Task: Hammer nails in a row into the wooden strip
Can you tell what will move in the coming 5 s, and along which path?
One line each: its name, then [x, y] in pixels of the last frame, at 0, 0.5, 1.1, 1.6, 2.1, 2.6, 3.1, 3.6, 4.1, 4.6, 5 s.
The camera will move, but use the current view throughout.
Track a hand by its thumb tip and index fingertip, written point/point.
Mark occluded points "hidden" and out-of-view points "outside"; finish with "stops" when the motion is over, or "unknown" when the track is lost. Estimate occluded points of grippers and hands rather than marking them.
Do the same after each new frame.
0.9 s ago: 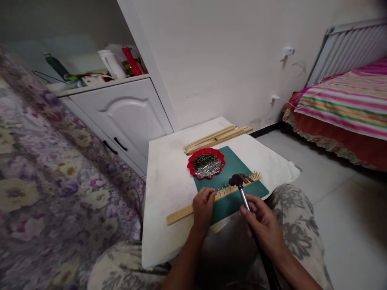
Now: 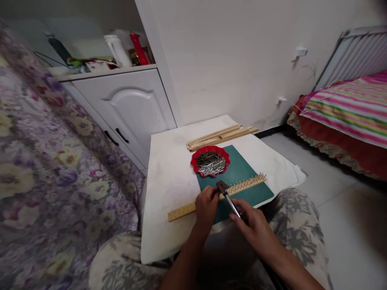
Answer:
claw hammer: [238, 214] [241, 211] [234, 215] [242, 207] [242, 202] [243, 203] [243, 198] [246, 209] [249, 209] [252, 212] [250, 213]
metal nail: hidden hidden hidden hidden hidden [200, 165] [222, 191] [230, 214] [215, 197] [221, 193] [220, 192]
left hand: [217, 192]/[220, 195] [218, 192]/[221, 193] [216, 193]/[219, 197] [205, 183]/[209, 181] [198, 167]/[199, 171] [197, 167]/[198, 171] [221, 193]/[224, 192] [230, 216]/[230, 217] [217, 201]/[218, 202] [219, 195]/[222, 196] [219, 195]/[222, 196]
right hand: [233, 214]/[228, 203] [235, 213]/[231, 201] [230, 218]/[226, 208] [240, 214]/[236, 204] [242, 212]/[236, 202] [240, 212]/[236, 202] [235, 200]/[237, 188] [238, 209]/[239, 197] [241, 208]/[242, 195] [246, 210]/[245, 197] [244, 212]/[242, 199]

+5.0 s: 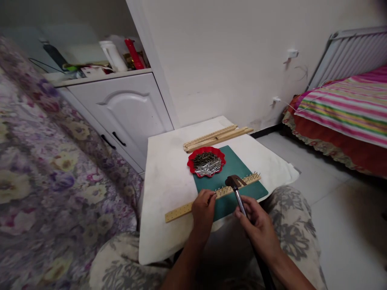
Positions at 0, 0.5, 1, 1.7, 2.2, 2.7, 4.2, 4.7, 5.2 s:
claw hammer: [244, 212] [240, 216] [237, 220] [244, 216] [247, 213] [241, 212] [242, 208] [243, 206] [240, 193]
wooden strip with rows of nails: [215, 196] [215, 196] [215, 196] [214, 196] [218, 192] [220, 189] stops
metal nail: hidden hidden hidden hidden hidden hidden [207, 167] [205, 168] [217, 182]
left hand: [214, 195]/[218, 196] [215, 195]/[219, 197] [215, 197]/[219, 199] [212, 200]/[214, 196] [209, 199]/[211, 193] [208, 176]/[209, 174] [205, 170]/[208, 169] [205, 170]/[207, 170] [213, 179]/[210, 178]
right hand: [237, 211]/[236, 199] [235, 218]/[231, 205] [232, 222]/[226, 210] [239, 217]/[236, 205] [241, 216]/[239, 204] [239, 219]/[236, 208] [239, 212]/[237, 204] [238, 209]/[237, 200] [232, 192]/[235, 184]

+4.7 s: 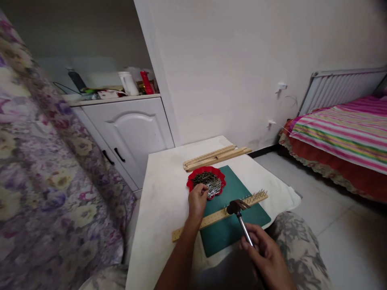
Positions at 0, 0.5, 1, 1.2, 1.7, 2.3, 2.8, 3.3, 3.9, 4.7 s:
claw hammer: [247, 236] [244, 221] [246, 229] [243, 234] [252, 235] [248, 233] [236, 229] [236, 231] [248, 233] [236, 233]
metal nail: [207, 189] [220, 206] [234, 232] [234, 238] [220, 207] [222, 207] [220, 208] [220, 209] [222, 209] [219, 211]
left hand: [206, 192]/[208, 191] [216, 202]/[213, 201] [230, 233]/[233, 233] [229, 238]/[235, 242] [220, 207]/[221, 209] [220, 209]/[223, 210] [220, 210]/[222, 212] [220, 211]/[222, 213] [221, 210]/[223, 211] [219, 211]/[221, 215]
right hand: [243, 239]/[241, 229] [236, 219]/[238, 210] [239, 230]/[240, 217] [240, 237]/[238, 223] [247, 236]/[245, 223] [244, 235]/[240, 221] [234, 233]/[229, 219] [233, 233]/[228, 221] [244, 235]/[242, 224] [232, 236]/[228, 225]

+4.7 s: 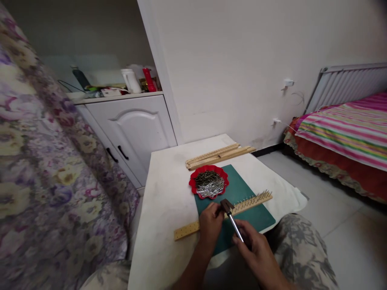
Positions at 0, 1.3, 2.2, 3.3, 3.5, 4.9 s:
claw hammer: [239, 234] [250, 232] [249, 228] [256, 232] [255, 234] [242, 236]
metal nail: hidden hidden [205, 184] [240, 238] [240, 238] [224, 212]
left hand: [222, 211]/[224, 214] [206, 191]/[207, 192] [203, 187]/[206, 187] [240, 242]/[236, 239] [234, 234]/[232, 233] [222, 214]/[226, 217]
right hand: [235, 237]/[231, 226] [247, 240]/[243, 228] [243, 230]/[243, 219] [248, 231]/[250, 222] [249, 232]/[250, 222] [239, 243]/[235, 230]

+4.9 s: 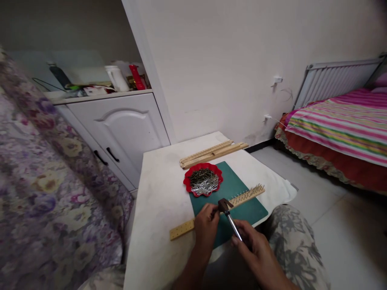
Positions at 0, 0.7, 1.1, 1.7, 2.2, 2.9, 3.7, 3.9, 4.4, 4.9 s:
claw hammer: [236, 231] [245, 230] [243, 227] [243, 223] [243, 220] [242, 226] [242, 231] [247, 227] [245, 229] [243, 229]
metal nail: hidden hidden hidden hidden [203, 183] [229, 235] [227, 237] [211, 212] [214, 208] [215, 207]
left hand: [217, 212]/[221, 213] [214, 216]/[216, 211] [206, 222]/[211, 214] [200, 187]/[202, 188] [203, 187]/[204, 189] [221, 239]/[224, 246] [222, 233]/[221, 234] [211, 214]/[212, 215] [213, 208]/[214, 210] [213, 208]/[215, 210]
right hand: [234, 238]/[229, 226] [242, 235]/[238, 222] [241, 234]/[237, 224] unknown

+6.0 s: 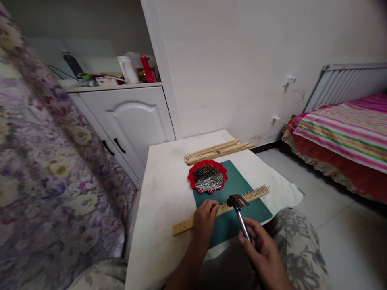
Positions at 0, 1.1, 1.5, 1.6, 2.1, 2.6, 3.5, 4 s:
claw hammer: [244, 229] [233, 230] [234, 229] [234, 229] [233, 229] [239, 228] [245, 224] [248, 222]
metal nail: hidden hidden hidden hidden hidden hidden [205, 179] [208, 192]
left hand: [217, 206]/[220, 208] [217, 207]/[219, 211] [217, 209]/[220, 209] [216, 209]/[220, 209] [216, 208]/[220, 210] [216, 208]/[220, 208] [206, 182]/[207, 183] [207, 195]/[208, 197]
right hand: [241, 235]/[238, 222] [229, 236]/[225, 223] [230, 235]/[227, 222] [229, 234]/[226, 222] [229, 235]/[226, 222] [235, 235]/[232, 222] [243, 232]/[239, 220] [243, 228]/[242, 217]

